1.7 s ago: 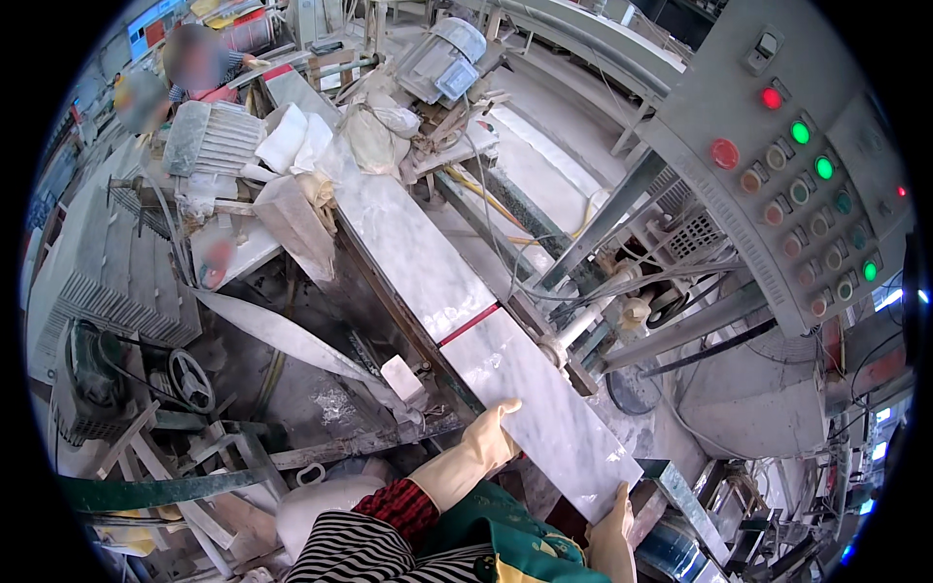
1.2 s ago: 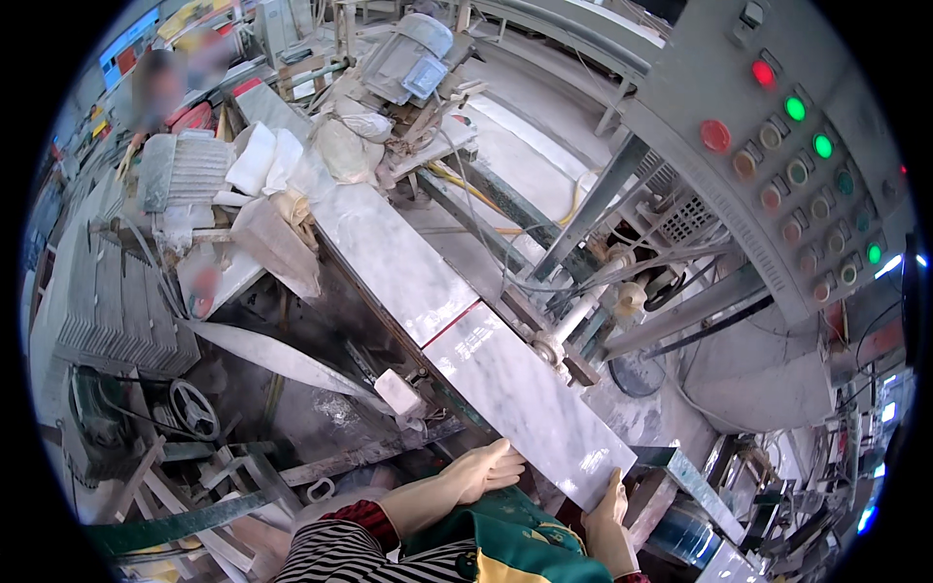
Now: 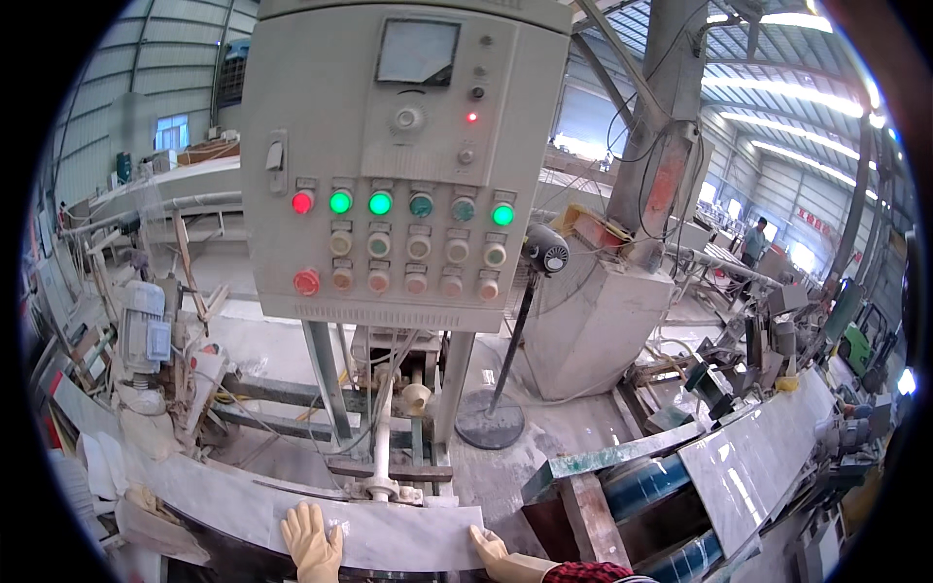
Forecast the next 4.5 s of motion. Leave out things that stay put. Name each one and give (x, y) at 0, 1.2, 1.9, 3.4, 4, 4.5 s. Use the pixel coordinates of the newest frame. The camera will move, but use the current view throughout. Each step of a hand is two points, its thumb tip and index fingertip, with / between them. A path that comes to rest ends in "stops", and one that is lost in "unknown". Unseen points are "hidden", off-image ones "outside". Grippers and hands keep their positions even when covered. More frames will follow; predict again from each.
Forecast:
white marble tile: (382, 538) (361, 527) (342, 529) (316, 512) (302, 510) (290, 512)
left hand: (339, 532)/(313, 508) (319, 524)/(305, 508) stops
right hand: (470, 526)/(467, 531) (454, 569)/(450, 568) (489, 546)/(483, 536) (668, 561)/(680, 557) (668, 564)/(678, 560) unknown

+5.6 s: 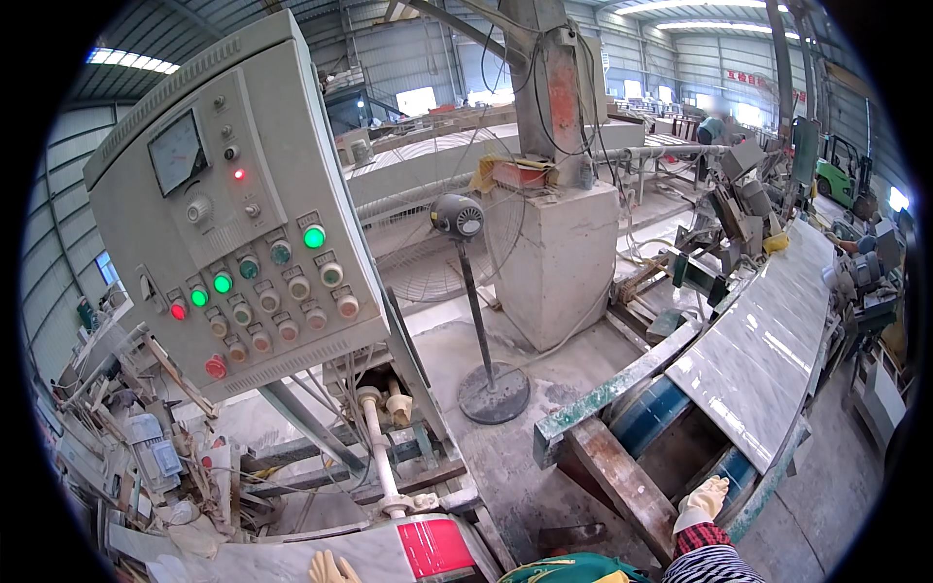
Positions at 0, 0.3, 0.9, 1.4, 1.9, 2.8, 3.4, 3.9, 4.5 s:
white marble tile: (308, 563) (303, 565) (294, 567) (290, 566) (286, 564) (277, 562) (272, 559) (267, 559) (261, 547)
right hand: (703, 490)/(719, 477) (703, 490)/(717, 479) (696, 496)/(714, 481) (697, 496)/(710, 482) (695, 496)/(709, 485) (690, 502)/(705, 488) (685, 505)/(702, 491) (683, 508)/(699, 493) (681, 509)/(696, 496)

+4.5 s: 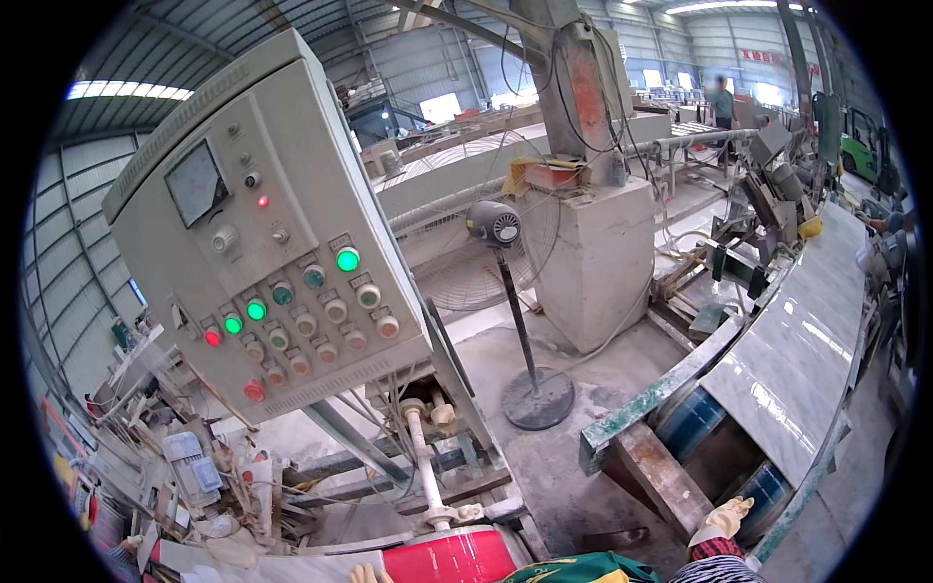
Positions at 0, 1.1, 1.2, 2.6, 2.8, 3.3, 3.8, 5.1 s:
white marble tile: (758, 423) (758, 423) (763, 420) (767, 383) (759, 395) (582, 512) (433, 575) (398, 574)
left hand: (382, 573)/(365, 567) (414, 571)/(394, 559) (430, 571)/(410, 557) (447, 566)/(423, 555) (466, 555)/(442, 544) (576, 520)/(578, 509) (458, 565)/(470, 548) outside
right hand: (724, 513)/(739, 498) (737, 476)/(762, 443) (743, 465)/(766, 433) (779, 410)/(782, 412) (780, 420)/(784, 423) (625, 513)/(623, 501) (569, 509)/(559, 474) (502, 516)/(510, 522)

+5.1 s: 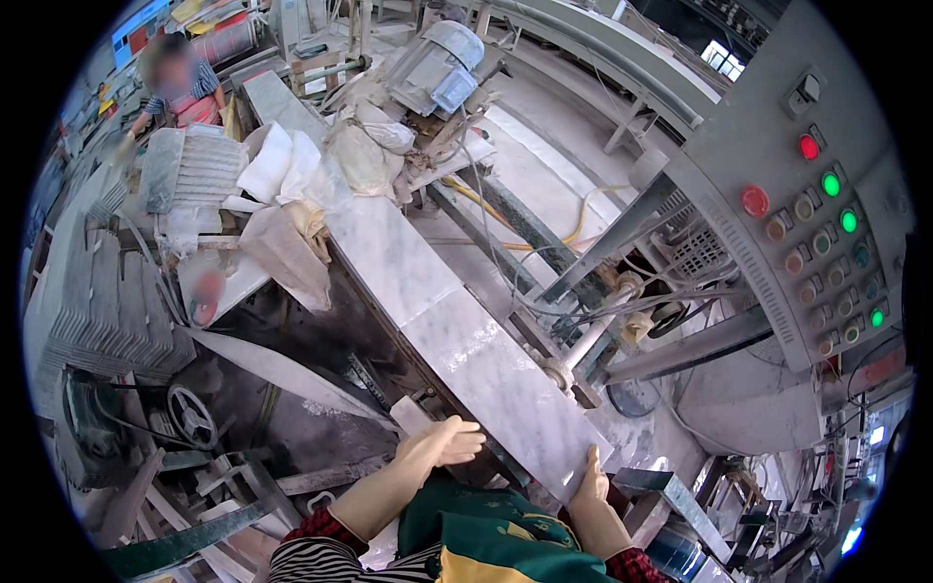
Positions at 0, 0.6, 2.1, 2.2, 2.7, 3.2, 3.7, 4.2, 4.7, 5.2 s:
white marble tile: (503, 391) (579, 422) (624, 484) (639, 499) (634, 474) (627, 469) (627, 502) stops
left hand: (460, 421)/(475, 426) (515, 423)/(513, 400) (534, 458)/(547, 427) (538, 469)/(549, 436) (525, 469)/(535, 435) (526, 472)/(535, 437) (535, 479)/(547, 449) (517, 461)/(527, 431) (523, 459)/(530, 425) (530, 471)/(543, 435)
right hand: (595, 447)/(578, 449) (551, 466)/(558, 441) (613, 549)/(623, 541) (640, 569)/(656, 563) outside outside outside outside stops

